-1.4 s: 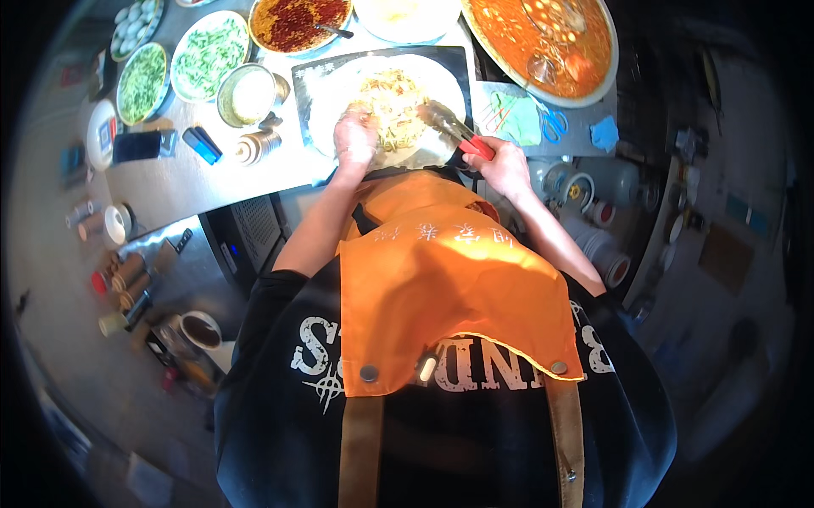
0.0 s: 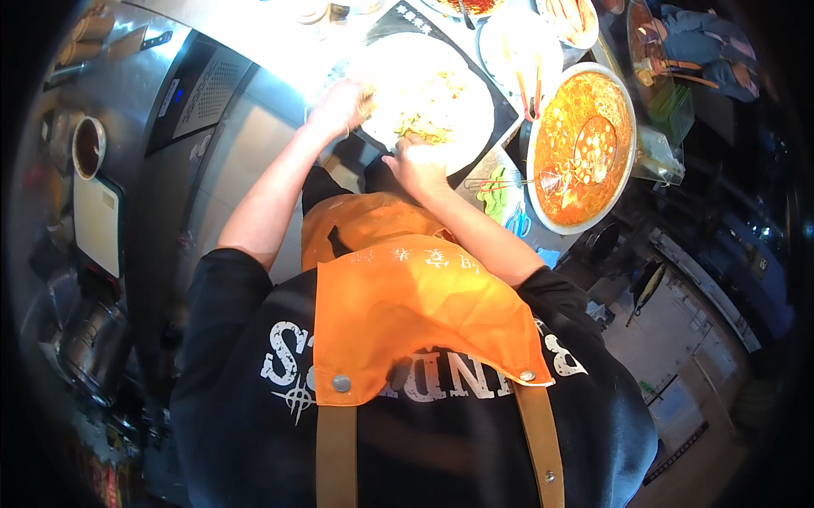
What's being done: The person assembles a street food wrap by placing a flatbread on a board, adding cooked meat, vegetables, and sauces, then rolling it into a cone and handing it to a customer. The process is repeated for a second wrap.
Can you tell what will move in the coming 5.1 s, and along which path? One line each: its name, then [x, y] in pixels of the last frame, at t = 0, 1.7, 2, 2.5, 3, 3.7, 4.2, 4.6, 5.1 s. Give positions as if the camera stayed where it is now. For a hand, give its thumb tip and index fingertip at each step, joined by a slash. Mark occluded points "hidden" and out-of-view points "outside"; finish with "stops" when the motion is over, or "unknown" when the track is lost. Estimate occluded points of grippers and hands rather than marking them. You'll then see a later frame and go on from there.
filled flatbread wrap: [425, 102] [432, 86] [421, 76] [411, 69] [408, 73] [401, 67] [407, 55] [406, 45] [409, 41]
left hand: [374, 105]/[371, 101] [424, 128]/[426, 115] [431, 130]/[433, 117] [417, 128]/[417, 118] [406, 104]/[401, 94] [402, 104]/[402, 73] [401, 66]/[397, 33] [404, 50]/[408, 33] [382, 65]/[388, 39]
right hand: [397, 156]/[404, 154] [488, 132]/[495, 133] [454, 111]/[465, 108] [403, 95]/[402, 93] [440, 90]/[416, 63] [411, 91]/[382, 64] [424, 65]/[408, 38] [423, 54]/[419, 28] [471, 209]/[478, 204]

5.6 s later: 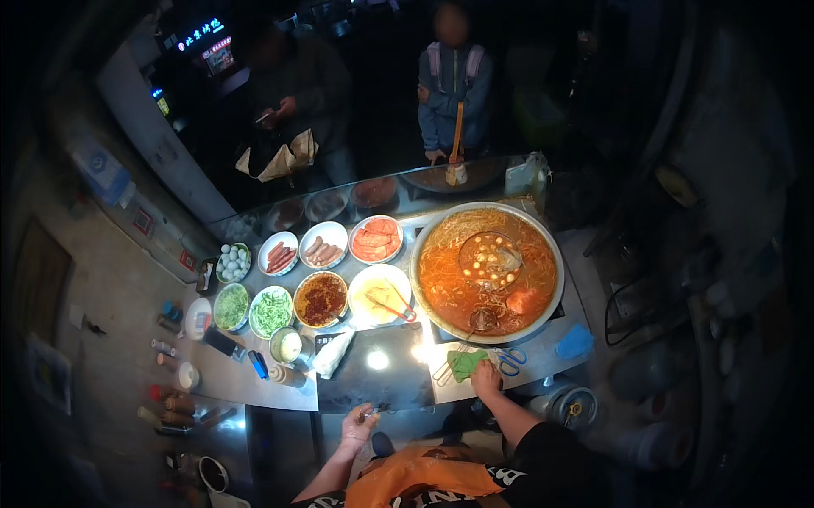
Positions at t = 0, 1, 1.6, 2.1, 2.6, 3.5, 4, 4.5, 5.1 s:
clear plastic bag: hidden hidden hidden hidden [527, 391] [383, 432] [357, 410] [330, 402] [360, 388]
left hand: [378, 416]/[372, 407] [345, 492]/[333, 478] outside outside [351, 504]/[345, 500] [371, 439]/[376, 443] [332, 420]/[342, 417] [306, 405]/[315, 402] [336, 409]/[334, 404]
right hand: [473, 372]/[479, 368] [339, 484]/[338, 478] [423, 382]/[427, 386] [493, 419]/[497, 426] [518, 403]/[521, 405] [367, 456]/[368, 450] [377, 427]/[397, 420] [354, 393]/[346, 392] [389, 359]/[387, 362]

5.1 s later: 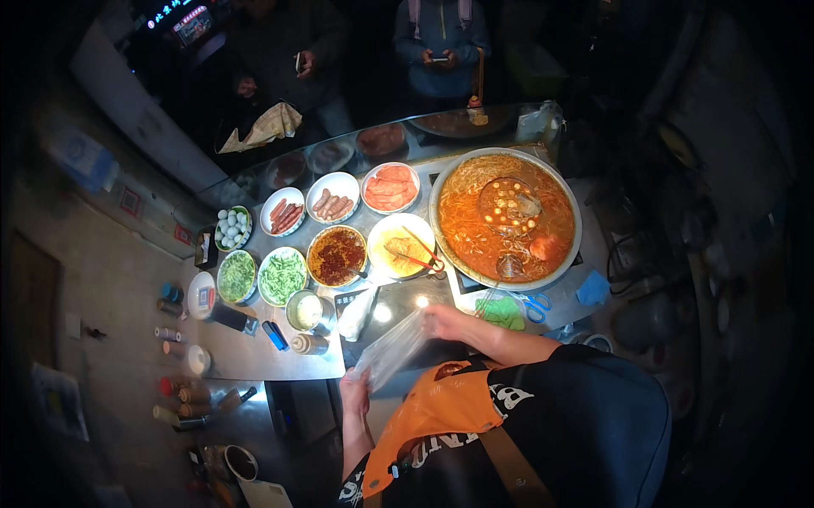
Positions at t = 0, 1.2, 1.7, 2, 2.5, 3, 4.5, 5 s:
filled flatbread wrap: [356, 314] [356, 314] [356, 314] [356, 314] [362, 309] [359, 304] [497, 269] [506, 227]
clear plastic bag: [390, 348] [379, 341] [385, 330] [382, 322] [370, 315] [360, 312] [499, 287] [503, 242]
left hand: [367, 373]/[364, 368] [334, 359]/[343, 352] [380, 368]/[371, 362] [395, 354]/[375, 355] [385, 316]/[360, 307] [363, 322]/[350, 304] [511, 269]/[504, 266] [519, 229]/[510, 224]
right hand: [419, 313]/[418, 317] [405, 296]/[401, 301] [416, 302]/[414, 300] [410, 295]/[411, 294] [385, 316]/[378, 306] [362, 305]/[353, 295] [492, 302]/[491, 305] [491, 262]/[490, 263]

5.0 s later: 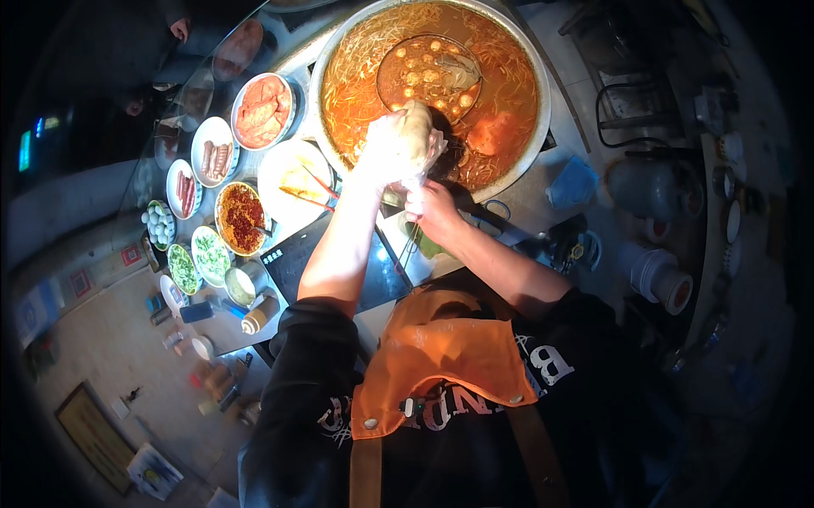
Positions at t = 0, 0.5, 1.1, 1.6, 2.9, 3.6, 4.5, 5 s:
filled flatbread wrap: [412, 137] [420, 131] [356, 258] [286, 344] [147, 237] hidden hidden hidden
clear plastic bag: [415, 155] [419, 149] [388, 223] [276, 337] [132, 223] hidden hidden hidden
left hand: [435, 137]/[418, 130] [439, 131]/[422, 127] [398, 225]/[398, 210] [267, 294]/[279, 275] [270, 346]/[280, 326] [329, 397]/[331, 384] [355, 344]/[362, 339] [428, 363]/[429, 359]
right hand: [407, 183]/[406, 185] [408, 175]/[407, 179] [394, 141]/[381, 144] [271, 381]/[248, 363] [79, 226]/[75, 222] [128, 331]/[127, 324] [433, 401]/[436, 400] [506, 429]/[508, 427]

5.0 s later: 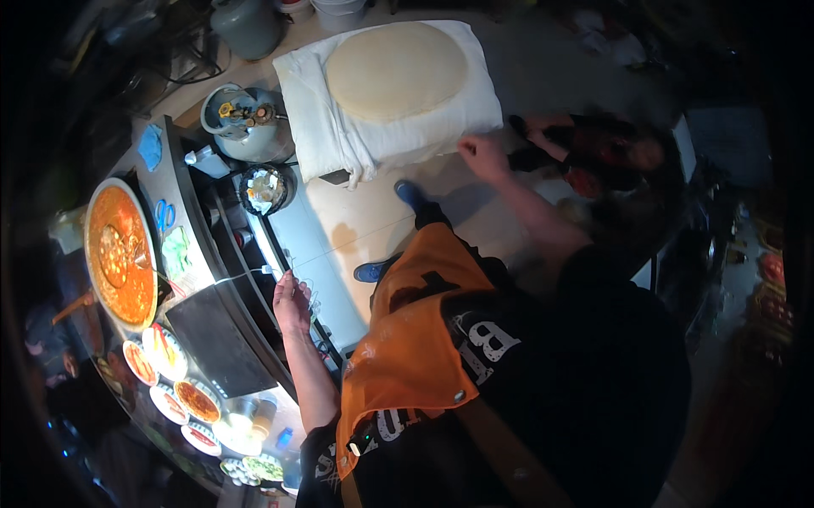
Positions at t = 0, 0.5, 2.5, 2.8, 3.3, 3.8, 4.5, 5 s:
left hand: [285, 277]/[289, 273] [332, 281]/[333, 277] [363, 268]/[364, 265] [364, 261]/[365, 257] [363, 254]/[364, 251] [392, 143]/[391, 143] [456, 83]/[449, 85] [454, 82]/[445, 83]
right hand: [457, 153]/[458, 150] [450, 99]/[451, 96] [465, 71]/[465, 69] [468, 71]/[468, 69] [466, 72]/[465, 70] [454, 67]/[457, 63] [462, 71]/[462, 67] [461, 71]/[461, 66]

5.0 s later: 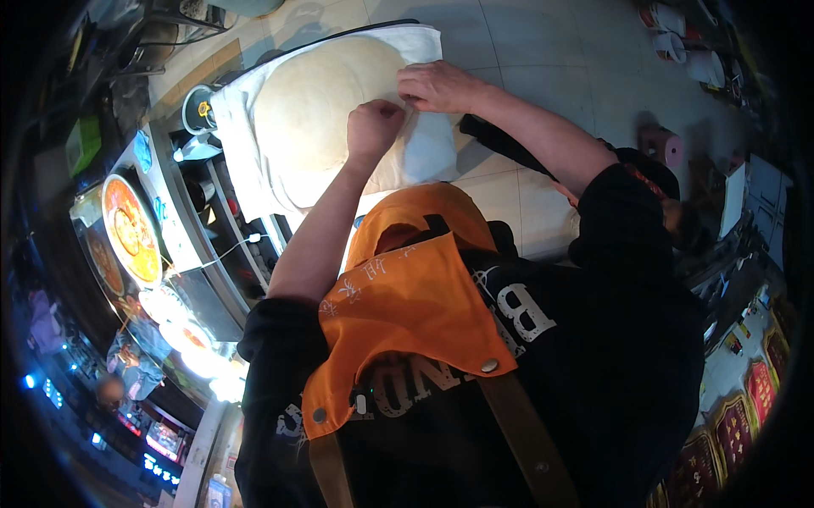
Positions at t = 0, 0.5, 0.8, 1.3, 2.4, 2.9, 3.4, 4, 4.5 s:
left hand: [402, 113]/[395, 111] [391, 108]/[390, 114] [392, 105]/[390, 110] [293, 187]/[295, 193] [314, 239]/[318, 240] [336, 200]/[340, 199] [365, 154]/[370, 152] [356, 153]/[363, 155] [353, 152]/[360, 156]
right hand: [411, 100]/[412, 93] [405, 122]/[407, 117] [399, 119]/[406, 116] [393, 131]/[399, 130] [361, 143]/[366, 142] [363, 144]/[369, 140] [364, 150]/[371, 144] [361, 142]/[367, 136] [350, 144]/[355, 140]

